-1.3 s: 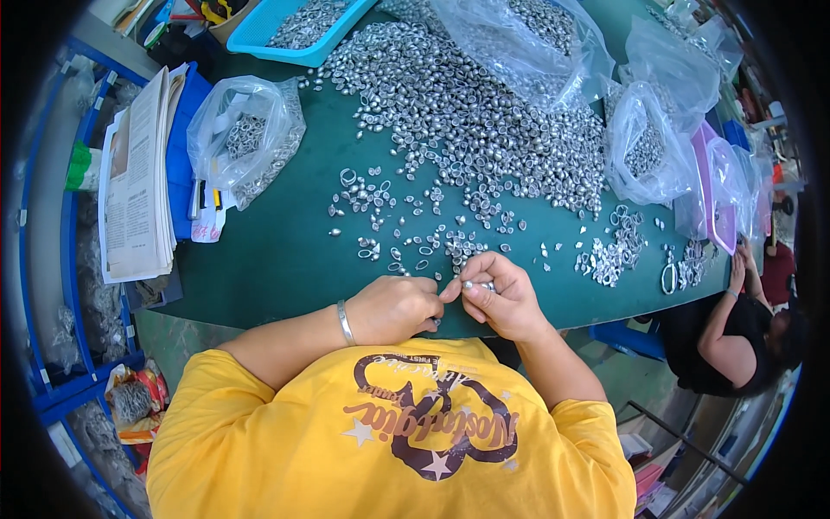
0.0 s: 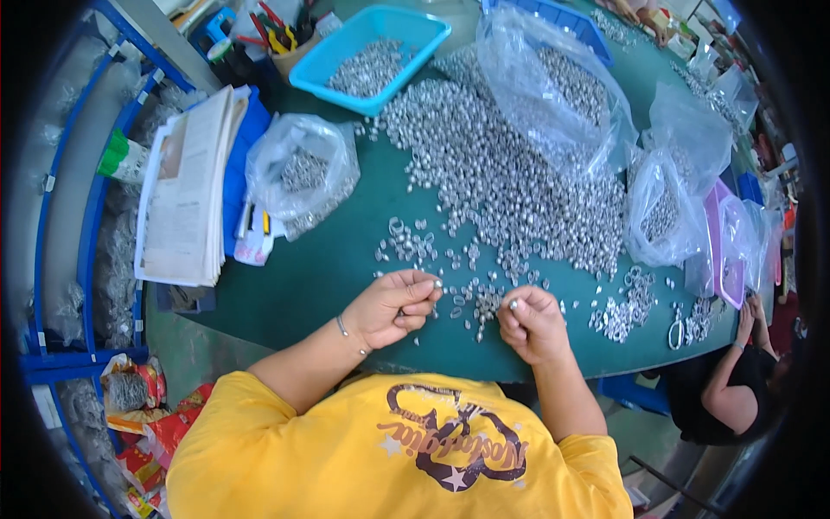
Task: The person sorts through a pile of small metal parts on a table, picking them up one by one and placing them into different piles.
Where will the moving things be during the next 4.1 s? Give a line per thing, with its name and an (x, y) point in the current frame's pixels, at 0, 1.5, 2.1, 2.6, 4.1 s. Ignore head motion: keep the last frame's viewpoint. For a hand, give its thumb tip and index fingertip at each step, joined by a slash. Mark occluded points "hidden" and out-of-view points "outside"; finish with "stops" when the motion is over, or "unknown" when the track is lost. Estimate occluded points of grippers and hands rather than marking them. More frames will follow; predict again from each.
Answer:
small bunch of silver metal beads: (402, 313) hidden hidden (459, 287) (456, 296)
left hand: (425, 281)/(436, 281) (488, 278)/(486, 272) (475, 274)/(478, 270) (476, 292)/(483, 291) (480, 303)/(479, 300)
right hand: (519, 302)/(506, 302) (519, 307)/(520, 301) (503, 325)/(509, 317) (505, 322)/(511, 316) (486, 311)/(489, 305)

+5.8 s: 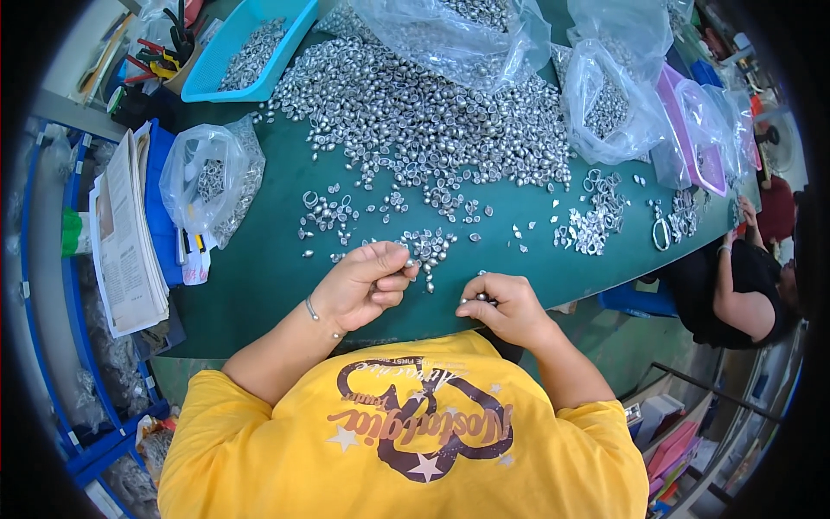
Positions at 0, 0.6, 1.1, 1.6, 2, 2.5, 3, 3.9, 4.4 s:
handful of silver metal beads: (485, 298) hidden hidden hidden hidden hidden (501, 238) (448, 260) (469, 113)
small bunch of silver metal beads: (409, 263) (416, 288) hidden hidden hidden (407, 249) (403, 248) (412, 233) hidden
small oval silver metal part: (463, 301) (444, 302) hidden hidden hidden hidden hidden hidden hidden
left hand: (401, 251)/(405, 261) (439, 296)/(442, 294) (408, 256)/(409, 259) (434, 267)/(434, 260) (440, 271)/(437, 266) (430, 255)/(438, 250) (422, 246)/(437, 240) (434, 237)/(435, 231) (408, 220)/(410, 199)
right hand: (458, 312)/(470, 301) (436, 316)/(452, 304) (460, 250)/(457, 244) (456, 258)/(452, 249) (465, 249)/(467, 243) (495, 215)/(495, 211) (473, 232)/(476, 225) (451, 219)/(432, 224) (479, 77)/(465, 90)

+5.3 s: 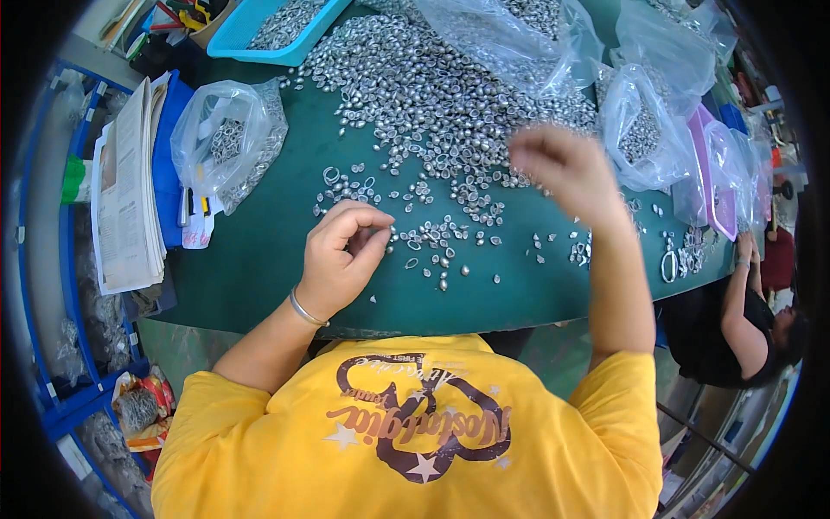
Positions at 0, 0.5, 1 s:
left hand: (386, 233)/(389, 224) (429, 264)/(432, 258) (443, 278)/(446, 266)
right hand: (524, 158)/(519, 139) (475, 277)/(475, 266) (468, 279)/(463, 269)

